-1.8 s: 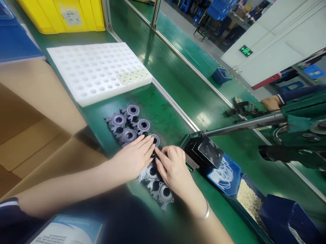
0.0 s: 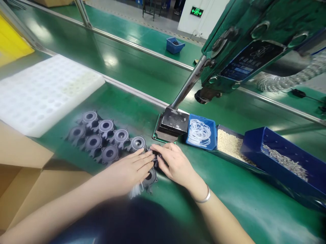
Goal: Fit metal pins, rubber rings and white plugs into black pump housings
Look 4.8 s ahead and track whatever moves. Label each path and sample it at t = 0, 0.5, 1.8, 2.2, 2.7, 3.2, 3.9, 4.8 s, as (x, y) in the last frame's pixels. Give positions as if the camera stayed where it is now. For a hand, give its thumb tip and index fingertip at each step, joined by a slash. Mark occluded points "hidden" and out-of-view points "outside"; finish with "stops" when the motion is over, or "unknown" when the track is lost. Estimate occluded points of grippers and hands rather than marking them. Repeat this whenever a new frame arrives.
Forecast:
bunch of white rubber rings: (136, 190) (137, 190) (92, 171) (45, 173) (66, 170) (71, 173) (51, 171) (57, 173)
white rubber ring: hidden hidden (87, 160) (73, 133) stops
left hand: (146, 175)/(155, 164) (146, 173)/(155, 164) (97, 158)/(103, 151) (45, 153)/(59, 143) (76, 151)/(77, 140) (82, 152)/(80, 138) (55, 149)/(65, 142) (66, 162)/(74, 147)
right hand: (159, 158)/(153, 146) (170, 169)/(163, 155) (82, 161)/(95, 163) (78, 126)/(83, 130) (77, 126)/(72, 122) (83, 126)/(74, 124) (73, 135)/(61, 129) (71, 146)/(86, 149)

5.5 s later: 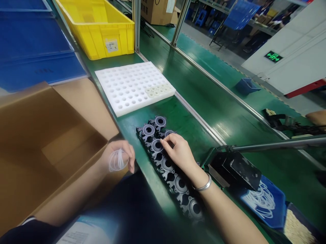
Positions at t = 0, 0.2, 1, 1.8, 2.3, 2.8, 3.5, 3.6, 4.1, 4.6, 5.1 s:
bunch of white rubber rings: (118, 160) (132, 169) (143, 171) (148, 167) (151, 172) (150, 190) (154, 192) (152, 193) (155, 190) (169, 203) (163, 204)
left hand: (130, 157)/(131, 158) (143, 162)/(144, 165) (151, 162)/(150, 163) (156, 156)/(155, 160) (154, 164)/(159, 161) (157, 181)/(162, 179) (159, 182)/(162, 181) (158, 183)/(161, 181) (161, 180)/(166, 179) (176, 197)/(175, 195) (176, 201)/(172, 202)
right hand: (162, 140)/(165, 146) (161, 140)/(165, 145) (171, 150)/(164, 141) (163, 169)/(163, 161) (174, 161)/(179, 170) (172, 159)/(174, 161) (184, 175)/(176, 162) (185, 181)/(177, 167) (182, 186)/(178, 173) (187, 195)/(191, 202) (195, 194)/(198, 202)

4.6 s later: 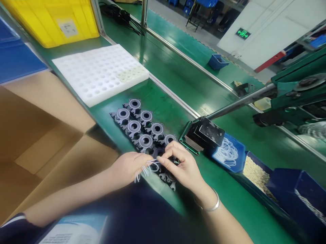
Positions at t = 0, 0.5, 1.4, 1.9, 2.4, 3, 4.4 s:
bunch of white rubber rings: (146, 170) (141, 173) (118, 172) (140, 180) (142, 180) (142, 182) (150, 181)
white rubber ring: (155, 163) (157, 160) (161, 156) stops
left hand: (150, 163)/(152, 163) (152, 167)/(151, 170) (132, 170)/(134, 172) (148, 172)/(153, 171) (148, 171)/(150, 172) (147, 171)/(151, 173) (155, 172)/(167, 169)
right hand: (159, 159)/(163, 164) (165, 156)/(168, 161) (166, 150)/(170, 156) (166, 155)/(163, 145) (177, 166)/(170, 154) (176, 166)/(171, 154) (181, 170)/(186, 180)

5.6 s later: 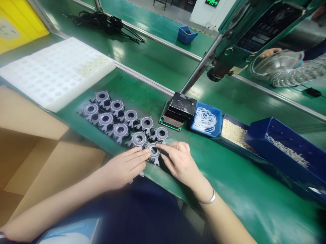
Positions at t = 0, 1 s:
left hand: (139, 168)/(147, 164) (143, 162)/(152, 163)
right hand: (164, 156)/(159, 146) (181, 149)/(179, 144)

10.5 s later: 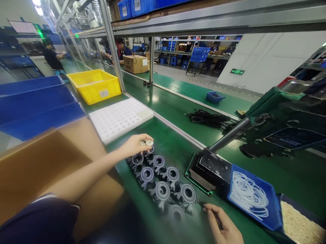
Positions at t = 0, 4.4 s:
left hand: (152, 148)/(153, 142) (160, 145)/(154, 141)

